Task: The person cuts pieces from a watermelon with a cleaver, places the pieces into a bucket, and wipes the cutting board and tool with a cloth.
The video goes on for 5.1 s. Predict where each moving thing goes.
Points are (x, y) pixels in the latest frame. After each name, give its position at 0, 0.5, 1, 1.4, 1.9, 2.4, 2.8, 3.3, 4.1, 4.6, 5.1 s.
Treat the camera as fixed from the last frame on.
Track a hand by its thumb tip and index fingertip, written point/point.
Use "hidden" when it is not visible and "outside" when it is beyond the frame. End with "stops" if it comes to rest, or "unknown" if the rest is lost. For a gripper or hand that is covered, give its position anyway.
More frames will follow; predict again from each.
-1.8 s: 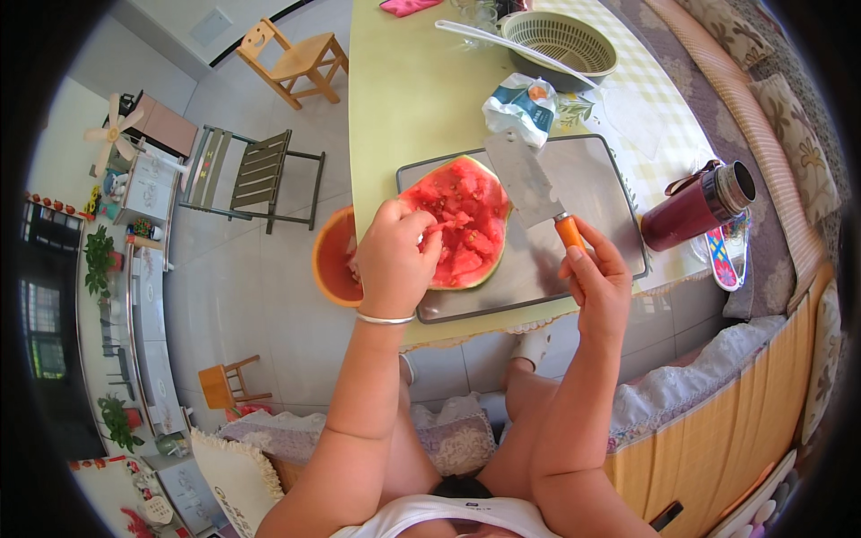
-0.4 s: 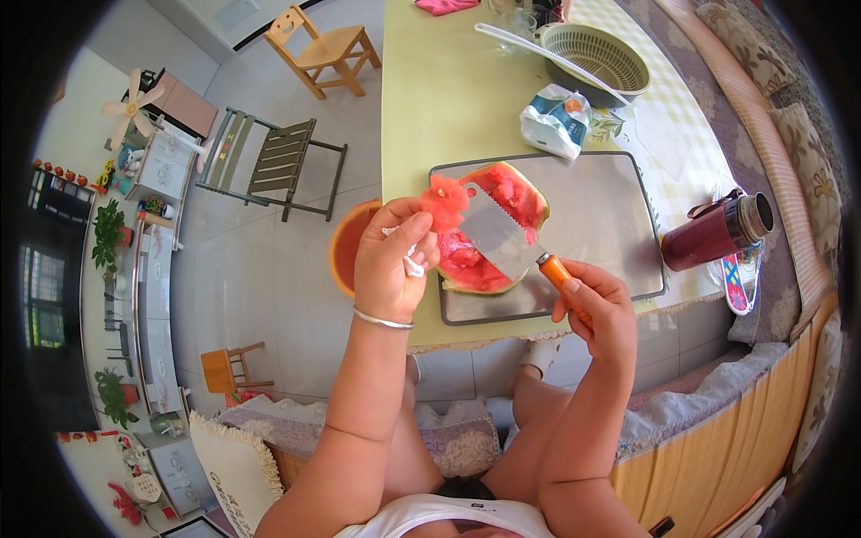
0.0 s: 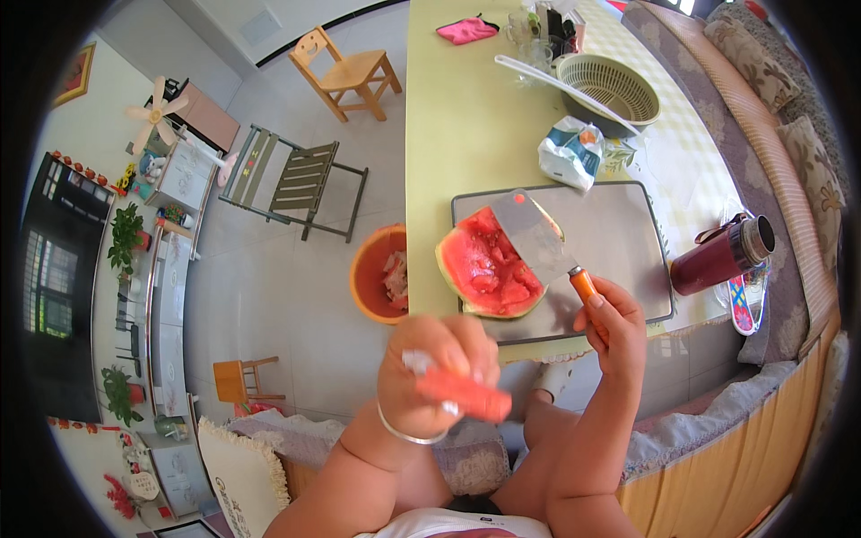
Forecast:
cleaver with orange handle: (542, 245) (561, 237) (577, 233) (580, 227) (566, 232) (552, 238) (550, 238) (574, 227) (575, 225) stops
crumpled white tissue: (422, 367) (467, 327) (490, 305) (494, 293) (486, 288) (431, 264) (424, 298) (454, 448) (499, 288) (492, 278) (486, 269)
red watermelon chunk: hidden hidden (513, 295) (511, 293) (505, 281) (471, 248) (471, 276) (438, 523) hidden hidden hidden
left hand: (437, 366)/(451, 374) outside (515, 303)/(509, 287) (513, 298)/(495, 287) (498, 288)/(497, 276) (458, 251)/(457, 243) (457, 291)/(455, 272) (447, 526)/(443, 516) (510, 283)/(519, 260) (507, 279)/(523, 265) (507, 284)/(525, 274)
right hand: (594, 294)/(582, 278) (604, 286)/(594, 269) (613, 283)/(602, 266) (617, 283)/(606, 266) unknown

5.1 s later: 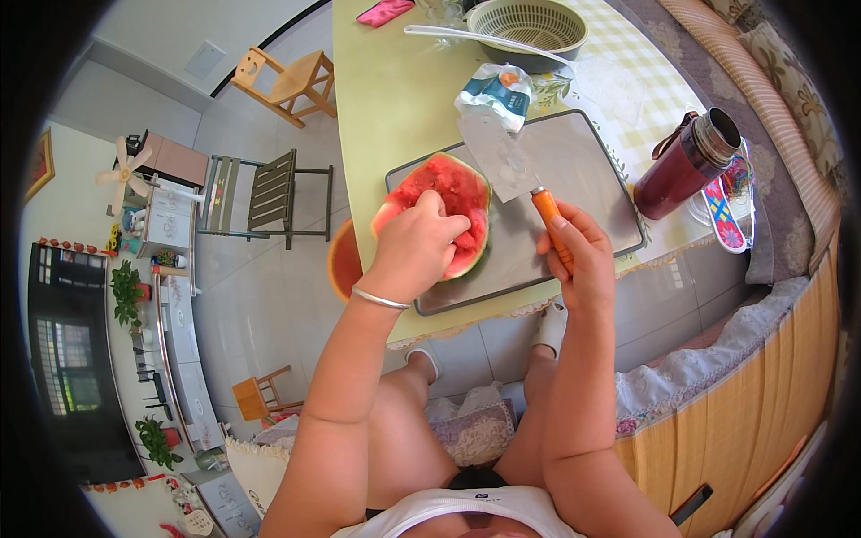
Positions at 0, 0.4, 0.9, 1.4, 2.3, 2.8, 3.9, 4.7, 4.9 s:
cleaver with orange handle: (504, 164) (507, 162) (502, 166) (501, 167) (500, 167) (441, 223) (503, 158) (515, 152) (522, 147)
crumpled white tissue: (422, 235) (417, 230) (417, 221) (423, 221) (375, 249) (363, 264) (359, 442) (394, 294) (398, 279)
red watermelon chunk: hidden hidden (435, 217) (438, 218) (390, 233) (373, 215) (377, 478) hidden hidden
left hand: (448, 245)/(463, 231) (425, 232)/(431, 216) (428, 228)/(422, 214) (431, 225)/(425, 215) (388, 242)/(379, 234) (364, 223)/(369, 215) (347, 503)/(392, 489) (356, 250)/(363, 268) (426, 273)/(405, 279)
right hand: (559, 215)/(544, 202) (561, 214)/(547, 200) (554, 215)/(543, 202) (552, 214)/(540, 203) (551, 217)/(539, 201) (506, 251)/(493, 233) (556, 219)/(545, 201) (566, 215)/(559, 193) (573, 217)/(567, 192)

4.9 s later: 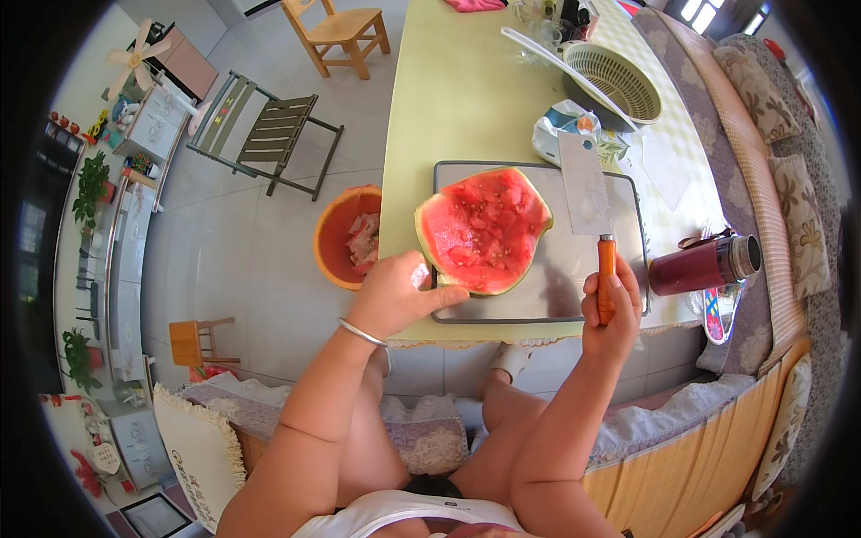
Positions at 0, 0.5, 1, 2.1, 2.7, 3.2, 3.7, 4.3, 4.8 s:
cleaver with orange handle: (588, 196) (576, 209) (565, 246) (540, 264) (530, 256) (553, 234) (533, 245) (552, 228) (551, 230)
crumpled white tissue: (424, 277) (404, 263) (421, 257) (426, 258) (425, 253) stops
left hand: (460, 282)/(427, 279) (420, 236)/(417, 246) (443, 249)/(446, 240) stops
right hand: (612, 275)/(609, 250) (607, 289)/(615, 254) (600, 323)/(613, 283) (574, 315)/(578, 278) (566, 324)/(568, 283) (580, 307)/(592, 269) (563, 309)/(568, 268) (580, 305)/(593, 265) (584, 305)/(596, 266)

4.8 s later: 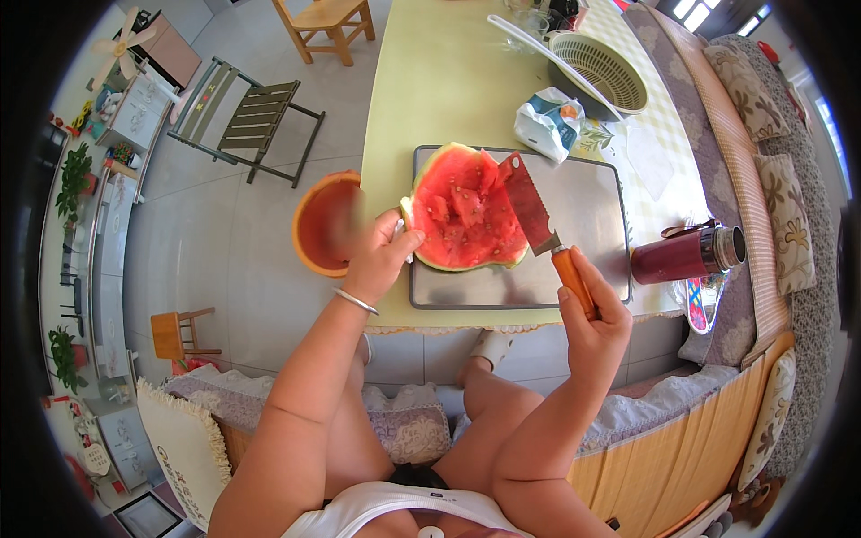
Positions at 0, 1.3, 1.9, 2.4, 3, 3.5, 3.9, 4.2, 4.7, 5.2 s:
cleaver with orange handle: (533, 215) (516, 222) (521, 216) (516, 246) (496, 252) (510, 234) (486, 232) (479, 238) (539, 207) (540, 197)
crumpled white tissue: (401, 234) (400, 231) (367, 209) (390, 235) (382, 241) (377, 233) (368, 219) (375, 216) (376, 276) (388, 458)
red watermelon chunk: (465, 206) (465, 206) (465, 206) (465, 206) (465, 206) (441, 202) (423, 200) (414, 202) (430, 233) (436, 514)
left hand: (421, 232)/(427, 224) (421, 224)/(423, 221) (393, 202)/(390, 202) (419, 221)/(416, 212) (409, 217)/(411, 206) (412, 217)/(405, 198) (415, 209)/(403, 202) (416, 209)/(406, 201) (397, 235)/(419, 223) (400, 532)/(450, 505)
right hand: (566, 292)/(579, 252) (558, 300)/(568, 257) (561, 295)/(573, 253) (563, 325)/(572, 283) (544, 317)/(547, 280) (569, 293)/(563, 260) (545, 302)/(548, 260) (542, 308)/(545, 265) (578, 284)/(584, 246) (578, 272)/(584, 238)

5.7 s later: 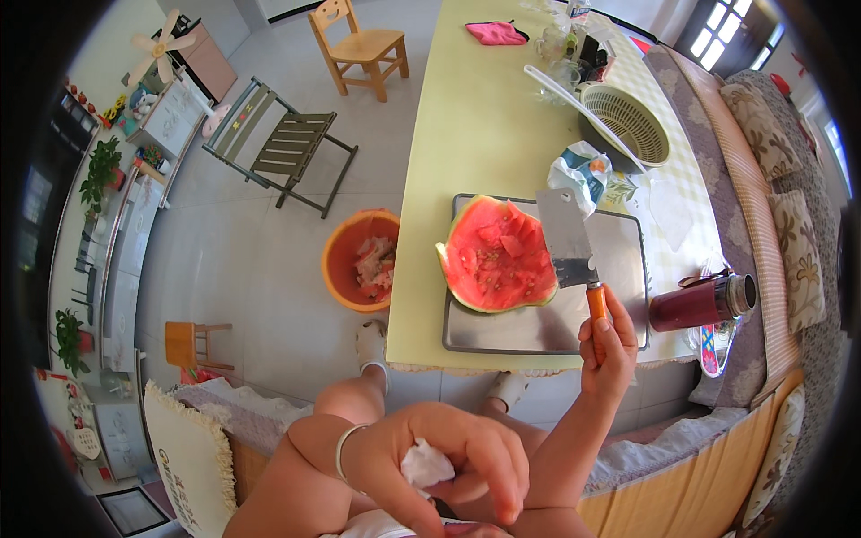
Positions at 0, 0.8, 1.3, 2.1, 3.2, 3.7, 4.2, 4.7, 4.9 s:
cleaver with orange handle: (570, 249) (583, 245) (589, 244) (586, 245) hidden (582, 245) stops
crumpled white tissue: (425, 465) (443, 253) (478, 231) (477, 235) (474, 232) (440, 222) (493, 493) (412, 306) (427, 284)
small red watermelon chunk: hidden hidden hidden hidden (499, 212) (475, 225) (536, 530) hidden hidden
left hand: (430, 535)/(498, 503) (457, 257)/(464, 239) (478, 237)/(490, 220) (473, 238)/(482, 223) (479, 231)/(487, 220) (475, 237)/(476, 224) outside/(554, 532) (452, 309)/(444, 304) (460, 279)/(447, 287)

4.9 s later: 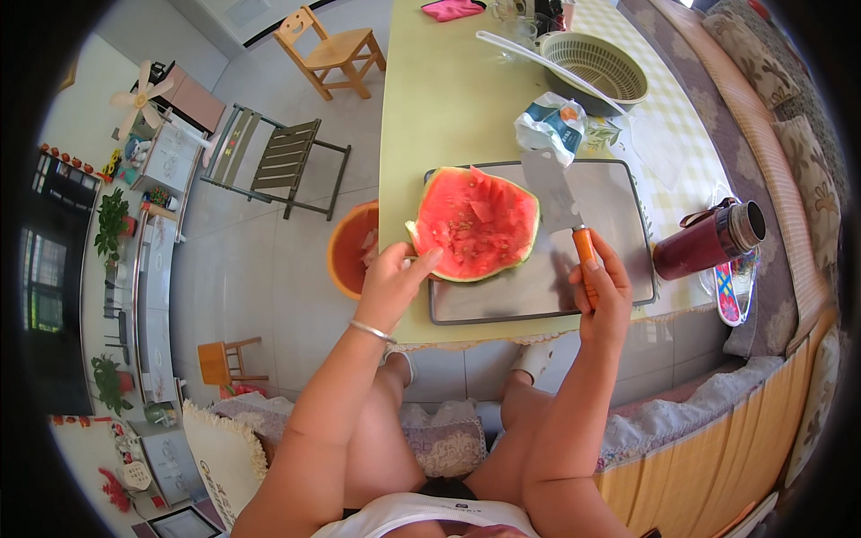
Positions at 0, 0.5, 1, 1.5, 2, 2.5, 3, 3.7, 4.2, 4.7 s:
cleaver with orange handle: (556, 199) (554, 198) (551, 199) (548, 199) (542, 199) (539, 201) (532, 202) (530, 205) (529, 206) (523, 208)
hollowed watermelon half: (475, 223) (469, 223) (455, 222) (322, 236) (346, 258) (371, 259) stops
crumpled white tissue: (406, 264) (400, 283) (388, 271) (293, 277) (324, 278) (352, 278) (345, 256) (387, 234) (444, 224) (444, 223)
left hand: (437, 254)/(428, 263) (420, 247)/(418, 247) (406, 246)/(406, 240) (299, 259)/(295, 260) (343, 247)/(338, 249) (354, 270)/(350, 273) (343, 243)/(346, 246) (388, 231)/(380, 231) (441, 231)/(441, 226) (441, 224)/(438, 225)

